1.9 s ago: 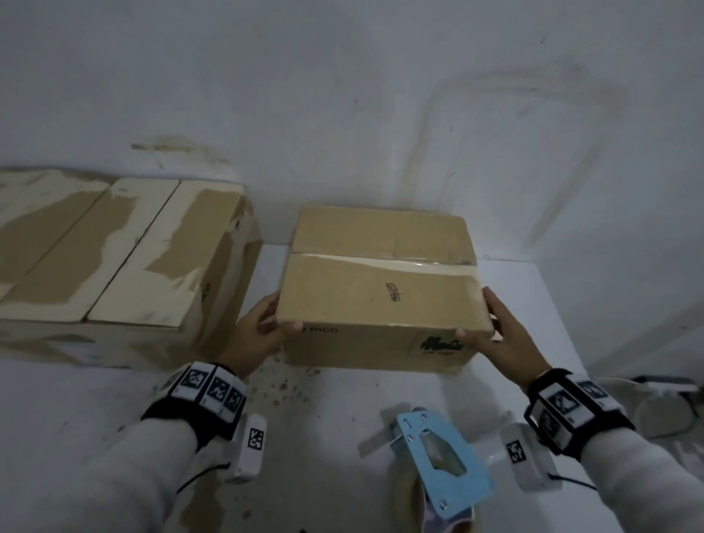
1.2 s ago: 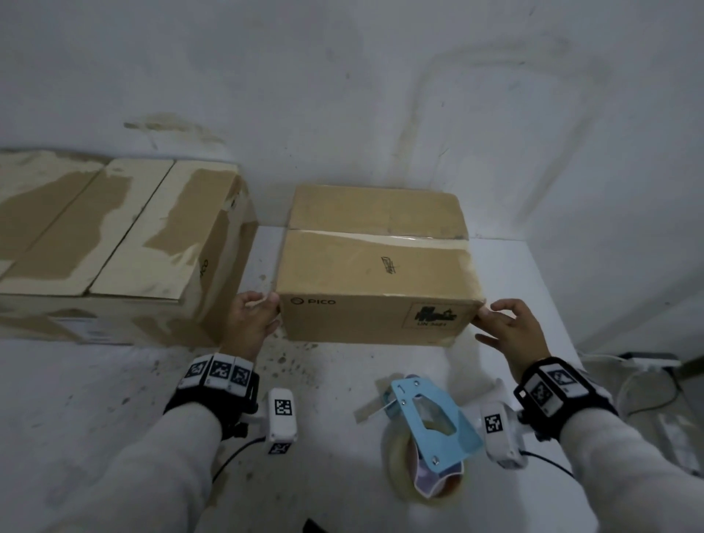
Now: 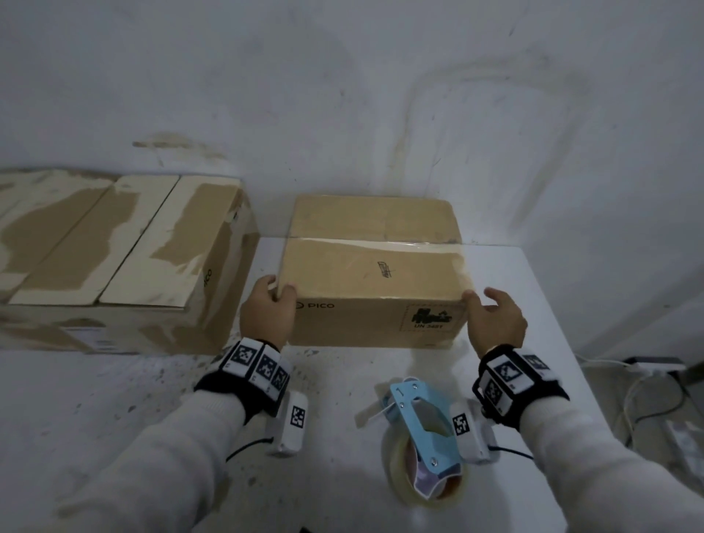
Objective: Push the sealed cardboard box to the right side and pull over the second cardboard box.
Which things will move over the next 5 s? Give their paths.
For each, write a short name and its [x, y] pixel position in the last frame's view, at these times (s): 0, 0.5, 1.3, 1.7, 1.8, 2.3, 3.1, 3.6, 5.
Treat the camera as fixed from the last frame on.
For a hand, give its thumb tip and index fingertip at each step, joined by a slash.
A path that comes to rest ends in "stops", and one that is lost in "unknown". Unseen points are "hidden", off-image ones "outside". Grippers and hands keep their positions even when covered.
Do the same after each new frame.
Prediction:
brown PICO cardboard box: [374, 270] [372, 273] [373, 273] [369, 272] [372, 274] [444, 274] [452, 256] [460, 256] [460, 256]
cardboard box with torn pale patches: [148, 259] [148, 259] [148, 259] [148, 259] [148, 259] [148, 259] [148, 259] [148, 259] [243, 312]
left hand: [286, 284]/[274, 276] [316, 262]/[292, 241] [336, 263]/[312, 236] [351, 294]/[323, 240] [349, 321]/[331, 246] [429, 312]/[413, 240] [426, 294]/[409, 238] [221, 308]/[209, 238] [312, 378]/[292, 334]
right hand: [472, 291]/[486, 291] [445, 280]/[456, 273] [400, 264]/[420, 238] [386, 283]/[405, 238] [383, 313]/[395, 252] [475, 316]/[476, 250] [455, 299]/[454, 239] [231, 309]/[229, 270] [372, 362]/[360, 317]

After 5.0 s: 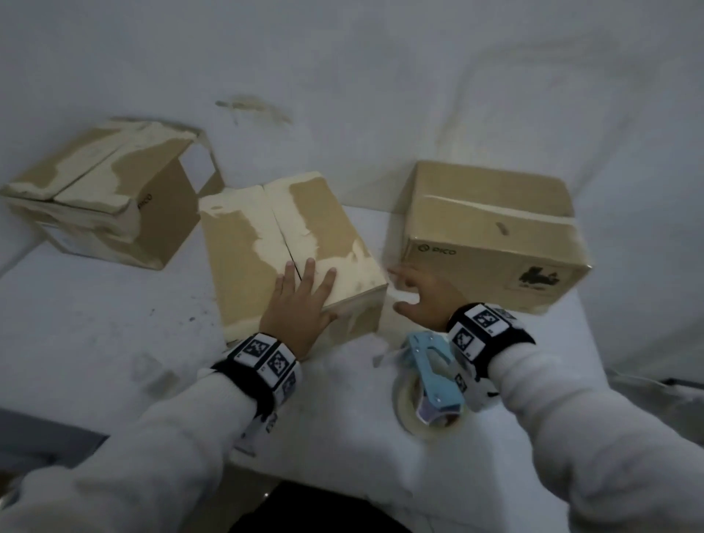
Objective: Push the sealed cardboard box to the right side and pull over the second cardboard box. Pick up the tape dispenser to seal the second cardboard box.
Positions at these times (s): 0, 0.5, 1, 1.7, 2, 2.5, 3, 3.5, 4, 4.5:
cardboard box with torn pale patches: [290, 256] [302, 274] [280, 262] [298, 284] stops
blue tape dispenser with clear tape roll: [432, 385] [429, 380] [432, 353] [375, 156] [304, 127] [277, 126] [272, 136] [270, 166] [265, 173] [271, 177]
left hand: [343, 310]/[330, 274] [367, 326]/[353, 283] [340, 303]/[325, 266] [299, 218]/[303, 238] [241, 142]/[284, 212] [240, 161]/[244, 164] [231, 166]/[233, 168] [236, 175]/[234, 177] [245, 197]/[247, 201] [232, 201]/[250, 195]
right hand: [396, 307]/[390, 269] [474, 395]/[462, 370] [482, 387]/[471, 370] [352, 216]/[359, 213] [284, 181]/[295, 187] [249, 169]/[257, 170] [243, 176]/[254, 178] [237, 190]/[256, 210] [243, 198]/[252, 209] [246, 203]/[259, 215]

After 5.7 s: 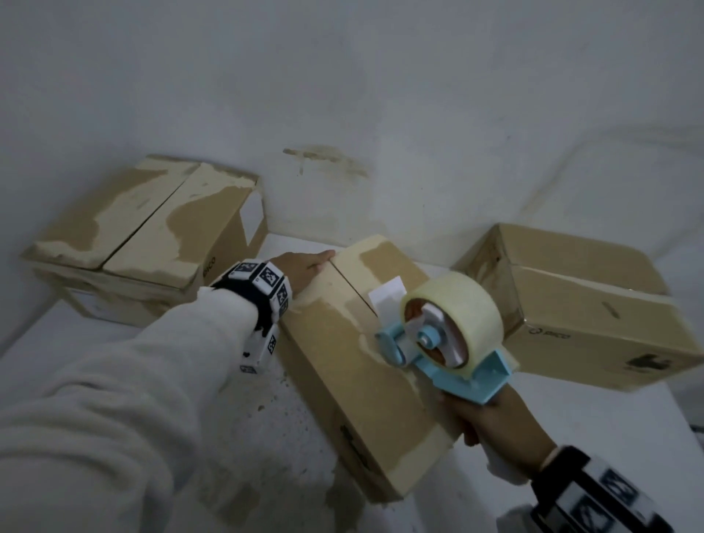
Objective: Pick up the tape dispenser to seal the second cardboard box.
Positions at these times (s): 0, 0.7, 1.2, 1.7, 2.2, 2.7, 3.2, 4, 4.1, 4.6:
cardboard box with torn pale patches: [363, 357] [332, 293] [341, 290] [343, 287] [352, 291] [358, 286] [362, 286] [380, 330] stops
blue tape dispenser with clear tape roll: [445, 339] [389, 271] [455, 339] [448, 327] [485, 380] [461, 375] [491, 382] [492, 300] [475, 294] [438, 307]
left hand: [324, 265]/[331, 249] [401, 368]/[347, 302] [399, 373]/[380, 292] [394, 369]/[400, 317] [410, 345]/[406, 302] [399, 342]/[394, 300] [421, 340]/[397, 298] [385, 345]/[385, 317] [373, 283]/[382, 304] [344, 286]/[374, 316]
right hand: [439, 399]/[441, 401] [389, 327]/[399, 332] [447, 403]/[458, 405] [448, 396]/[460, 391] [482, 445]/[495, 442] [456, 434]/[471, 434] [488, 443]/[507, 446] [480, 368]/[513, 381] [466, 365]/[496, 373] [421, 372]/[448, 382]

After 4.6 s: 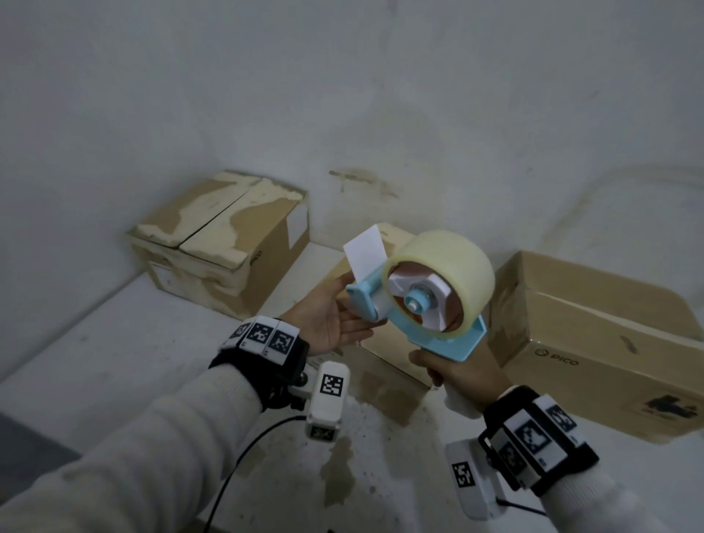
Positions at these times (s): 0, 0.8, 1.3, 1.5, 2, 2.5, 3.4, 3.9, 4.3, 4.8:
cardboard box with torn pale patches: [385, 335] [385, 335] [385, 335] [385, 335] [383, 307] [399, 309] [397, 310] [387, 307] [393, 309] [387, 304]
blue tape dispenser with clear tape roll: [429, 299] [410, 327] [401, 331] [401, 331] [401, 325] [424, 339] [487, 385] [492, 386] [522, 409] [492, 406]
left hand: [354, 276]/[377, 304] [285, 282]/[287, 290] [286, 297]/[286, 307] [292, 313]/[289, 317] [314, 301]/[310, 285] [350, 330]/[315, 287] [380, 337]/[343, 291] [409, 374]/[385, 316] [449, 387]/[394, 318] [435, 386]/[400, 344]
right hand: [410, 355]/[428, 361] [399, 378]/[405, 376] [398, 380]/[402, 380] [399, 381]/[402, 377] [403, 381]/[403, 377] [434, 395]/[445, 393] [490, 441]/[497, 436] [507, 446]/[516, 435] [538, 473]/[539, 456] [504, 468]/[510, 460]

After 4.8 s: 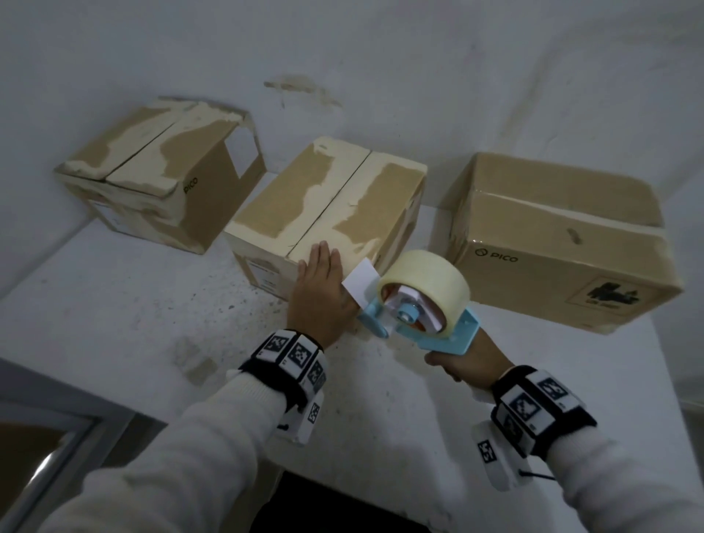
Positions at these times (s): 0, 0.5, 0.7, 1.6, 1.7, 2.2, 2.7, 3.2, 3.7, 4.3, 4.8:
cardboard box with torn pale patches: [328, 220] [328, 220] [327, 219] [321, 255] [325, 254] [327, 262] stops
blue tape dispenser with clear tape roll: [420, 304] [414, 302] [432, 298] [412, 201] [414, 186] [438, 173] [441, 194] [451, 208] [454, 221] [443, 210] [440, 202]
left hand: [357, 288]/[332, 255] [348, 309]/[327, 292] [355, 290]/[331, 255] [255, 305]/[266, 254] [292, 228]/[289, 225] [362, 125]/[384, 181] [382, 187]/[380, 186] [384, 144]/[388, 133] [379, 156]/[386, 151] [381, 166]/[385, 168] [388, 186]/[389, 169]
right hand: [428, 359]/[432, 350] [419, 359]/[432, 359] [427, 358]/[445, 362] [403, 265]/[418, 274] [399, 253]/[415, 266] [405, 235]/[415, 239] [404, 245]/[408, 256] [412, 255]/[417, 262] [423, 271]/[423, 269] [406, 251]/[415, 261] [412, 244]/[422, 242]

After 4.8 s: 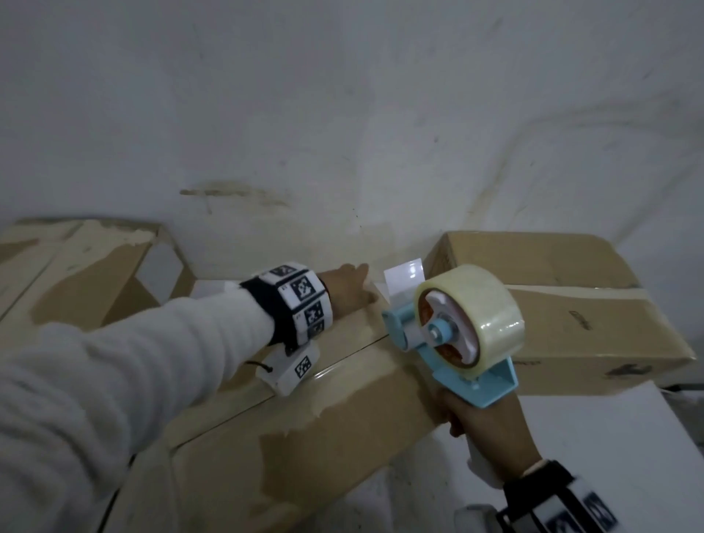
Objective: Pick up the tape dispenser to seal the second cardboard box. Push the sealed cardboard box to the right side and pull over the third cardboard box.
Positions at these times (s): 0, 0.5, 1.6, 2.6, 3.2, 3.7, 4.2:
cardboard box with torn pale patches: [303, 396] [329, 395] [296, 388] [284, 394] [280, 387] [285, 389] [313, 351]
blue tape dispenser with clear tape roll: [459, 333] [503, 367] [563, 455] [563, 462] [541, 442] [507, 521] outside
left hand: [372, 299]/[363, 271] [382, 306]/[362, 270] [446, 434]/[443, 358] [440, 389]/[429, 342] [447, 390]/[424, 339] [453, 393]/[420, 336] [453, 411]/[442, 344]
right hand: [442, 397]/[454, 393] [484, 432]/[506, 436] [518, 510]/[539, 510] [529, 524]/outside [505, 520]/[522, 511] outside/[536, 517] outside/[492, 522]

